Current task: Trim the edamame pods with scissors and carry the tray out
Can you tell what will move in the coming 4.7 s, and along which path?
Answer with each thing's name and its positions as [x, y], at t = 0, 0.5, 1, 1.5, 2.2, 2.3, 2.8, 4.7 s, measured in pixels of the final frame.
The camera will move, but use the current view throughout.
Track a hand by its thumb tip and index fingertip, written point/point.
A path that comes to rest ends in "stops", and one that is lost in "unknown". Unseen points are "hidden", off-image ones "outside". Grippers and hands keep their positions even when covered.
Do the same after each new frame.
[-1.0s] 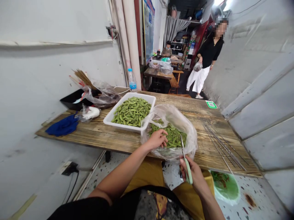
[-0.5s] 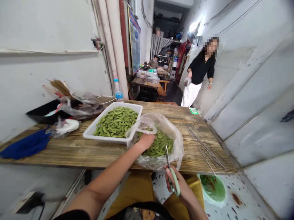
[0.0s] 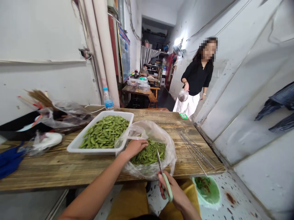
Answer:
edamame pod: hidden [150, 151] [152, 157] [151, 154] [155, 162] [154, 162] hidden hidden
left hand: [147, 145]/[148, 145] [151, 147]/[151, 150] [155, 153]/[154, 159] [156, 153]/[153, 155] [158, 158]/[153, 158] [157, 158]/[153, 158] [149, 141]/[152, 140] [156, 158]/[153, 162]

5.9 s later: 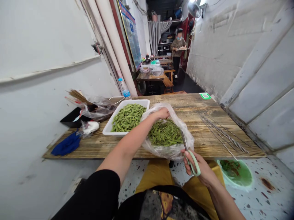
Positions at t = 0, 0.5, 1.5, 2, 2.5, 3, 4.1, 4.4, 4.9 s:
green-handled scissors: [189, 153] [177, 164] [174, 159] [173, 157] [174, 159] [172, 152] [182, 136] [183, 135] [182, 125]
edamame pod: hidden hidden [158, 140] [157, 141] [162, 144] [129, 129] hidden hidden hidden
left hand: [169, 116]/[170, 119] [157, 129]/[156, 127] [160, 140]/[159, 143] [161, 141]/[159, 143] [164, 140]/[159, 141] [136, 126]/[135, 126] [135, 104]/[135, 103] [137, 106]/[135, 102] [153, 132]/[157, 123]
right hand: [184, 151]/[182, 153] [172, 165]/[172, 164] unknown

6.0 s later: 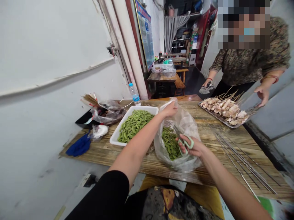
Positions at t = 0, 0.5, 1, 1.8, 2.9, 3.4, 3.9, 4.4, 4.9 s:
green-handled scissors: [183, 139] [192, 133] [191, 134] [189, 154] [188, 162] [194, 161] [188, 162] [194, 169] [191, 166]
left hand: [176, 111]/[176, 103] [179, 126]/[178, 127] unknown
right hand: [180, 135]/[179, 141] [187, 127]/[188, 131] [186, 128]/[188, 133] [184, 153]/[183, 153] [183, 162]/[183, 161] [187, 160]/[185, 158] [181, 162]/[183, 166] [188, 165]/[190, 175] [184, 168]/[184, 167]

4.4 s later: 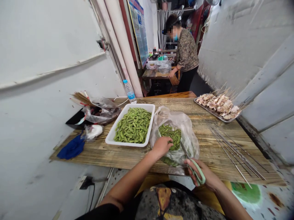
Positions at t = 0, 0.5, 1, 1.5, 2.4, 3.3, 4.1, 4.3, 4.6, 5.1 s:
green-handled scissors: [192, 163] [189, 161] [187, 159] [187, 159] [189, 158] [186, 161] [186, 160] [189, 158] [190, 160] [187, 160]
left hand: [173, 144]/[173, 142] [176, 142]/[175, 144] [177, 143]/[173, 145] [174, 138]/[167, 140] unknown
right hand: [186, 160]/[188, 169] [183, 163]/[183, 162] [182, 160]/[182, 161] [182, 160]/[180, 160] [183, 159]/[182, 159] [180, 164]/[183, 167] [181, 159]/[182, 164] [184, 157]/[184, 161] [185, 158]/[185, 162] [183, 161]/[181, 161]

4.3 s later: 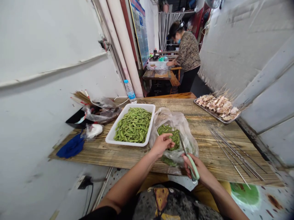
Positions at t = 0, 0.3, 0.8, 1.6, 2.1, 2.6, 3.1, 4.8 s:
left hand: [173, 140]/[173, 137] [174, 145]/[175, 144] [176, 143]/[176, 142] [178, 141]/[174, 141] [181, 143]/[177, 143] [177, 138]/[177, 139] [176, 138]/[176, 140] [139, 119]/[137, 114]
right hand: [183, 157]/[183, 161] [185, 158]/[184, 162] [182, 161]/[181, 161] [183, 161]/[181, 159] [182, 159]/[181, 161] [191, 154]/[187, 158] [186, 157]/[188, 165] [180, 162]/[182, 168]

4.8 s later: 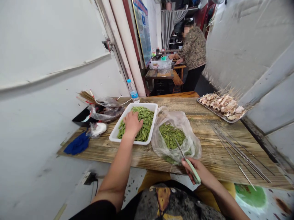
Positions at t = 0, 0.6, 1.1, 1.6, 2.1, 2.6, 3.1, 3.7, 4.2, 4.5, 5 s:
edamame pod: hidden hidden hidden [174, 143] [176, 144] [178, 146] [180, 146] hidden hidden hidden hidden
left hand: [141, 118]/[139, 113] [166, 124]/[169, 126] [170, 127]/[170, 128] [177, 141]/[175, 144] [176, 144]/[176, 144] [178, 143]/[174, 141] [179, 147]/[177, 145] [164, 134]/[164, 136] [178, 142]/[175, 142] [177, 143]/[175, 143] [177, 139]/[173, 137]
right hand: [182, 162]/[184, 167] [183, 161]/[183, 163] [183, 156]/[183, 159] [183, 158]/[182, 153] [184, 160]/[183, 159] [185, 159]/[182, 160] [183, 159]/[186, 164] [185, 158]/[183, 160] [182, 158]/[181, 159] [182, 159]/[181, 160] [183, 159]/[181, 157]

